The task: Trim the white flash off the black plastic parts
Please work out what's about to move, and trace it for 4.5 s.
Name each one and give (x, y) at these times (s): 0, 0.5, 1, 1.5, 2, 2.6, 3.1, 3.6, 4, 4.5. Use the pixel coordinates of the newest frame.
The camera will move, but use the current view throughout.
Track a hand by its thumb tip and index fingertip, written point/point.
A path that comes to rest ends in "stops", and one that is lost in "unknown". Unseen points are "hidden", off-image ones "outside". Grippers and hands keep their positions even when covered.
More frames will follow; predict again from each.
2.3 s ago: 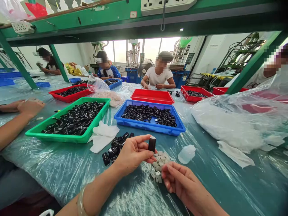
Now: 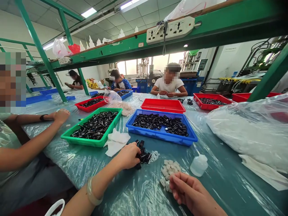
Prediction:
black plastic part: hidden (142, 149) (166, 157) (165, 161) (170, 170) (175, 182) (176, 185) stops
small translucent squeeze bottle: (199, 166) (199, 166) (199, 166) (199, 166) (199, 163) (189, 173) (187, 176) (188, 179) stops
left hand: (138, 160)/(140, 160) (145, 154)/(145, 157) (168, 153)/(172, 161) (166, 153)/(171, 167) (176, 177)/(175, 183) (179, 190)/(177, 197) (180, 192)/(175, 200) (181, 193)/(173, 200) stops
right hand: (170, 174)/(170, 183) (170, 173)/(172, 185) (170, 177)/(168, 176) (196, 164)/(205, 156) (190, 163)/(190, 156) (204, 171)/(182, 159) (200, 170)/(181, 163) (199, 174)/(181, 164) (198, 175)/(181, 165) (197, 177)/(181, 167)

